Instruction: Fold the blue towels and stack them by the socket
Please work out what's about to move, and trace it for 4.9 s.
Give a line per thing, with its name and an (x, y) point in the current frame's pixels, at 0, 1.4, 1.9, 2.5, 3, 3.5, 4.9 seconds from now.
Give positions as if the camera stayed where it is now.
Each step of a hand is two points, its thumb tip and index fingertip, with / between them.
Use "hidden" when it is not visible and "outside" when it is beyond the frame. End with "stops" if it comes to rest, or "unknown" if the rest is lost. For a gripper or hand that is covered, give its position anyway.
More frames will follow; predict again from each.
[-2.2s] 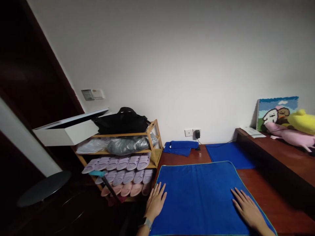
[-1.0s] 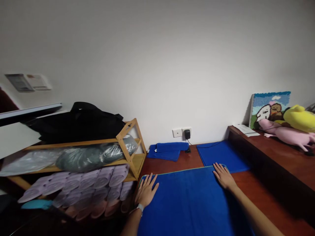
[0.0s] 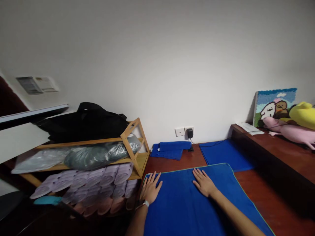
left hand: (161, 181)/(160, 172) (161, 181)/(160, 172) (161, 181)/(160, 172) (161, 180)/(160, 172) (161, 180)/(160, 171) (159, 179)/(159, 171) (163, 203)/(162, 190)
right hand: (193, 181)/(192, 171) (222, 171)/(221, 163) (189, 191)/(187, 178) (228, 186)/(226, 176) (211, 197)/(209, 184) (234, 192)/(233, 181) (250, 212)/(250, 197)

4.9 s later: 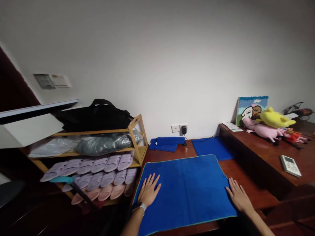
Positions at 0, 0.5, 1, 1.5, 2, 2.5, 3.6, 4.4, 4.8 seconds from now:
right hand: (227, 189)/(228, 180) (187, 205)/(187, 189) (226, 196)/(225, 187) (226, 195)/(225, 186) (226, 196)/(225, 185) (186, 192)/(186, 181) (224, 181)/(223, 173) (224, 183)/(222, 175) (181, 173)/(182, 164)

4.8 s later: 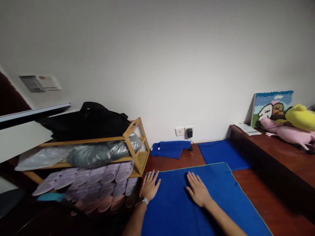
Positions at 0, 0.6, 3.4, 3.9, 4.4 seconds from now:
blue towel with green trim: (193, 201) (193, 201) (172, 207) (168, 208) (154, 229)
right hand: (189, 187)/(189, 175) (227, 170)/(225, 163) (149, 179)/(147, 180) (149, 178)/(146, 179) (171, 165)/(173, 161)

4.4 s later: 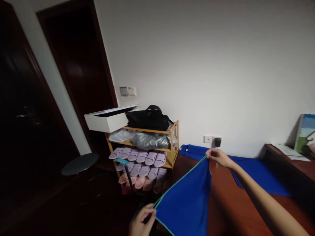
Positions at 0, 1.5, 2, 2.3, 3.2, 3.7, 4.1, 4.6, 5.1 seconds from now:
blue towel with green trim: (188, 200) (216, 207) (207, 196) (203, 199) stops
left hand: (156, 211)/(154, 214) (180, 166)/(176, 163) (196, 204)/(198, 193) (197, 218)/(193, 202) (202, 206)/(198, 198) (217, 183)/(216, 175) (198, 174)/(195, 167) (210, 177)/(210, 170) (197, 176)/(194, 169)
right hand: (207, 156)/(206, 155) (266, 175)/(262, 175) (226, 210)/(226, 200) (226, 207)/(224, 194) (221, 184)/(220, 177) (220, 181)/(222, 174) (219, 179)/(222, 173) stops

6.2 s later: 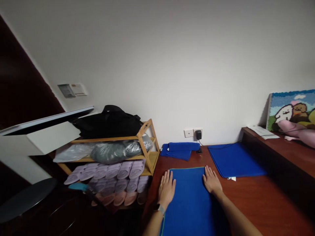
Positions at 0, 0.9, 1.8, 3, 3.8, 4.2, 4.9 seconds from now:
left hand: (175, 180)/(173, 171) (173, 191)/(168, 181) (175, 193)/(170, 183) (178, 193)/(174, 183) (209, 209)/(205, 193) (173, 217)/(168, 202) (171, 219)/(167, 203)

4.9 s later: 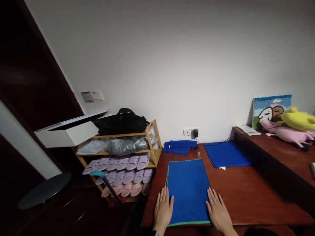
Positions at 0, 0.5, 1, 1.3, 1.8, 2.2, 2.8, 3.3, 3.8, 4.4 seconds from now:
left hand: (172, 197)/(169, 186) (204, 199)/(201, 187) (172, 204)/(169, 192) (172, 204)/(169, 192) (170, 208)/(168, 195) (169, 210)/(167, 197) (202, 203)/(200, 189) (172, 208)/(168, 195) (170, 208)/(167, 196) (195, 186)/(191, 177)
right hand: (206, 202)/(207, 190) (206, 202)/(206, 190) (206, 201)/(207, 190) (205, 204)/(205, 192) (205, 205)/(206, 193) (205, 207)/(206, 195) (206, 206)/(206, 195) (206, 207)/(207, 195) (202, 187)/(204, 178) (203, 187)/(204, 178)

